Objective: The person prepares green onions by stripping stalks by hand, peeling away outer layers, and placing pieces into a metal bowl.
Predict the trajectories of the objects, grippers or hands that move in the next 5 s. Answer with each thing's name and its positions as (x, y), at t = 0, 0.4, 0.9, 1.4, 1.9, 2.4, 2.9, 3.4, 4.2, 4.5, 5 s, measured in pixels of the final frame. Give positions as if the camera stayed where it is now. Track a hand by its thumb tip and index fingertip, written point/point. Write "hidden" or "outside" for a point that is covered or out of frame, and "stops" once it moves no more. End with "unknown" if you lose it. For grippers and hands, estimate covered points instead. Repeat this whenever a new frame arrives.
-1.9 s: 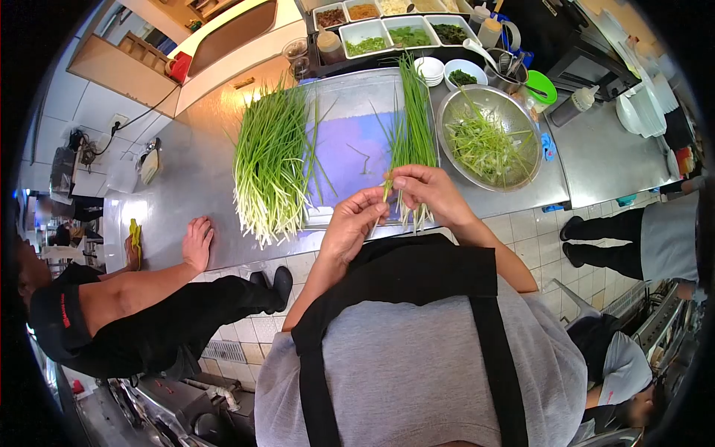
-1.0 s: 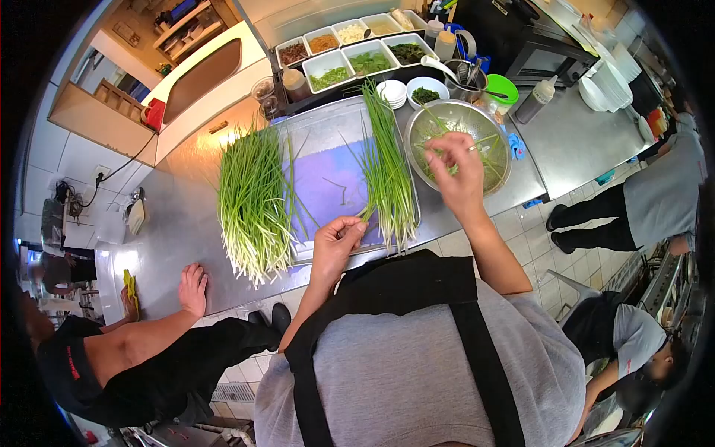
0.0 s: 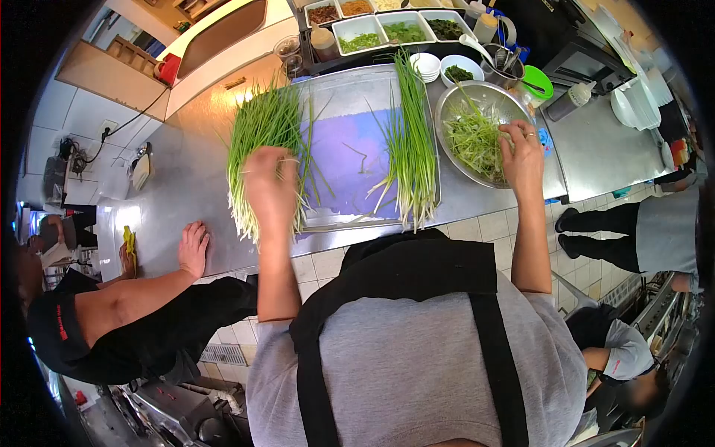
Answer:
green onion stalk: hidden (388, 177) (363, 193) (346, 179) (311, 173) (386, 164) (400, 176) (408, 181) (407, 195) (382, 183) (240, 152)
left hand: (291, 161)/(285, 155) (380, 189)/(375, 188) (362, 208)/(364, 202) (344, 180)/(350, 176) (297, 172)/(300, 166) (382, 164)/(390, 159) (401, 181)/(405, 177) (410, 191)/(412, 193) (406, 205)/(405, 207) (374, 195)/(373, 197) (240, 153)/(229, 144)
right hand: (503, 139)/(505, 130) (442, 163)/(441, 156) (367, 198)/(371, 205) (375, 189)/(374, 193) (445, 169)/(437, 168) (476, 160)/(473, 165) (526, 138)/(531, 144) (551, 148)/(552, 147) (492, 131)/(488, 123) (503, 120)/(498, 114) (479, 133)/(479, 127)

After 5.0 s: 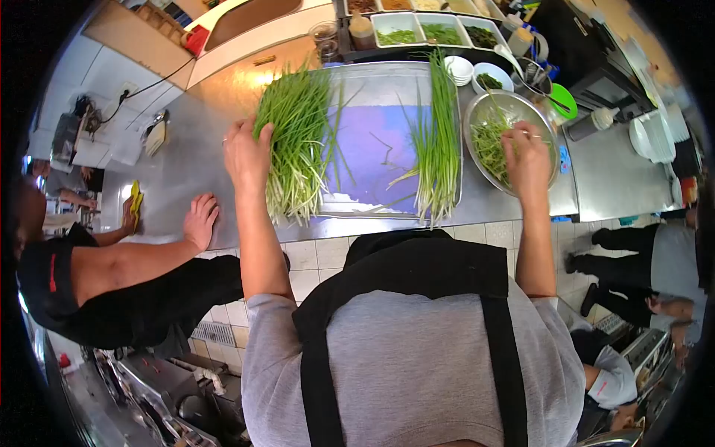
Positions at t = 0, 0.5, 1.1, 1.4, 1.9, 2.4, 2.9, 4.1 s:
green onion stalk: hidden (416, 147) (413, 172) (417, 165) (421, 169) (422, 162) (414, 155) (406, 149)
left hand: (267, 125)/(257, 116) (358, 168)/(355, 161) (399, 165)/(420, 162) (414, 171)/(425, 162) (431, 187)/(438, 180) (418, 165)/(427, 156) (416, 156)/(422, 152) (407, 152)/(410, 145)
right hand: (507, 141)/(508, 134) (402, 179)/(399, 174) (426, 220)/(416, 209) (426, 227)/(418, 214) (432, 179)/(432, 168) (451, 173)/(447, 166) (512, 157)/(506, 152) (435, 194)/(434, 197)

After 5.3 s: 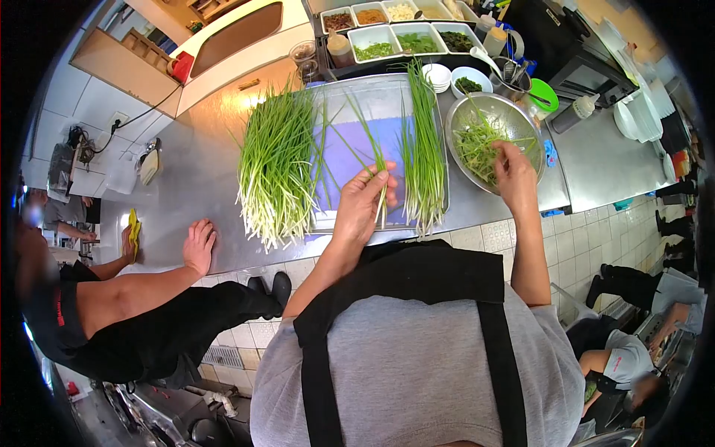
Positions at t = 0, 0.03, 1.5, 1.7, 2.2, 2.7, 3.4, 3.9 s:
green onion stalk: (379, 163) (380, 164) (386, 187) (386, 188) (392, 188) (385, 198) (394, 184) (395, 191)
left hand: (383, 172)/(391, 167) (384, 174)/(393, 169) (401, 194)/(399, 194) (402, 195)/(400, 197) (403, 195)/(401, 199) (398, 203)/(397, 208) (399, 187)/(407, 190) (401, 199)/(408, 206)
right hand: (497, 161)/(496, 153) (498, 161)/(498, 152) (423, 173)/(419, 164) (419, 177)/(416, 170) (421, 178)/(421, 174) (506, 132)/(502, 130) (500, 152)/(503, 146) (471, 148)/(466, 138)

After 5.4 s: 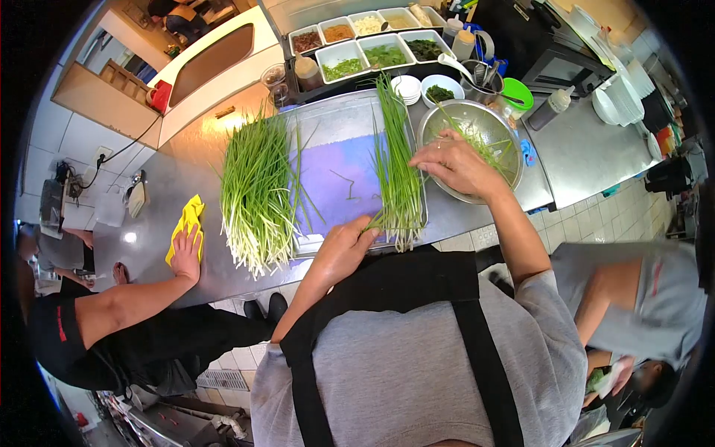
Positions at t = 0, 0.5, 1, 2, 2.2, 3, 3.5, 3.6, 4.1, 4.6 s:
green onion stalk: (378, 220) (374, 217) (355, 208) (236, 182) hidden hidden hidden hidden hidden hidden
green onion stalk: hidden hidden hidden hidden hidden (385, 198) (359, 191) (358, 191) (366, 190) (369, 206)
left hand: (376, 231)/(370, 233) (367, 225)/(368, 233) (342, 227)/(348, 230) (234, 189)/(221, 183) (293, 186)/(285, 178) (386, 218)/(383, 213) (362, 196)/(367, 192) (362, 195)/(367, 192) (370, 198)/(374, 191) (369, 217)/(376, 214)
right hand: (426, 168)/(420, 165) (425, 151)/(424, 148) (412, 175)/(403, 171) (486, 153)/(487, 148) (485, 154)/(484, 148) (388, 205)/(390, 202) (385, 204)/(387, 207) (385, 204)/(387, 206) (379, 218)/(381, 217) (418, 166)/(412, 158)

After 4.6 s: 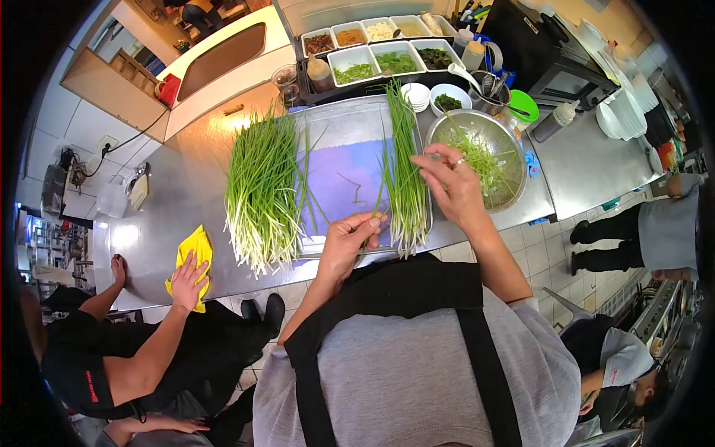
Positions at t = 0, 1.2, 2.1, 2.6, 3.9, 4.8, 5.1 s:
green onion stalk: (377, 210) (386, 218) (302, 207) hidden hidden hidden hidden
left hand: (376, 220)/(383, 218) (382, 226)/(388, 229) (322, 214)/(325, 214) (303, 184)/(298, 176) (367, 200)/(372, 195) (366, 191)/(369, 190) (353, 189)/(359, 185)
right hand: (426, 172)/(422, 164) (463, 160)/(464, 156) (469, 152)/(466, 150) (477, 169)/(475, 158) (385, 223)/(385, 221) (389, 210)/(389, 207) (408, 193)/(405, 195)

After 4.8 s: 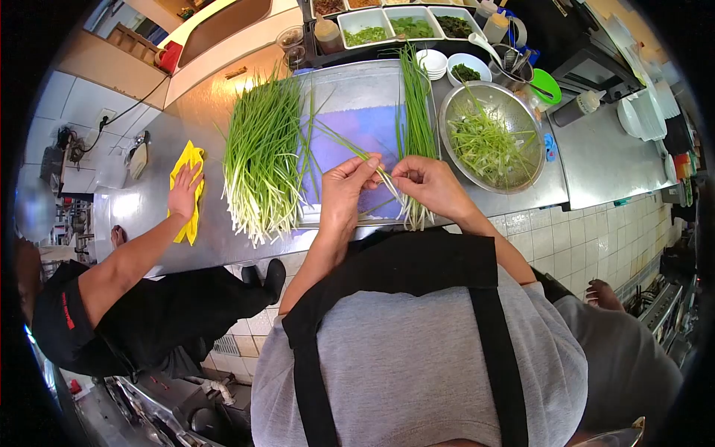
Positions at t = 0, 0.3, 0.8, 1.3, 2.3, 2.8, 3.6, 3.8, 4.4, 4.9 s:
green onion stalk: (364, 156) (361, 159) (358, 157) (385, 172) (390, 186) (328, 181) hidden hidden hidden hidden
green onion stalk: hidden hidden hidden hidden hidden hidden (402, 153) (403, 152) (394, 170) (357, 177)
left hand: (373, 160)/(377, 159) (359, 157)/(365, 153) (359, 155)/(366, 151) (388, 182)/(398, 185) (387, 200)/(394, 205) (334, 187)/(340, 188) (402, 172)/(397, 166) (404, 167)/(398, 161) (387, 177)/(386, 171) (356, 185)/(358, 171)
right hand: (398, 181)/(398, 179) (419, 165)/(416, 166) (518, 143)/(518, 133) (468, 139)/(465, 129) (449, 141)/(445, 134) (459, 137)/(459, 131) (447, 167)/(449, 166) (437, 179)/(438, 176) (392, 197)/(398, 194) (387, 198)/(388, 196)

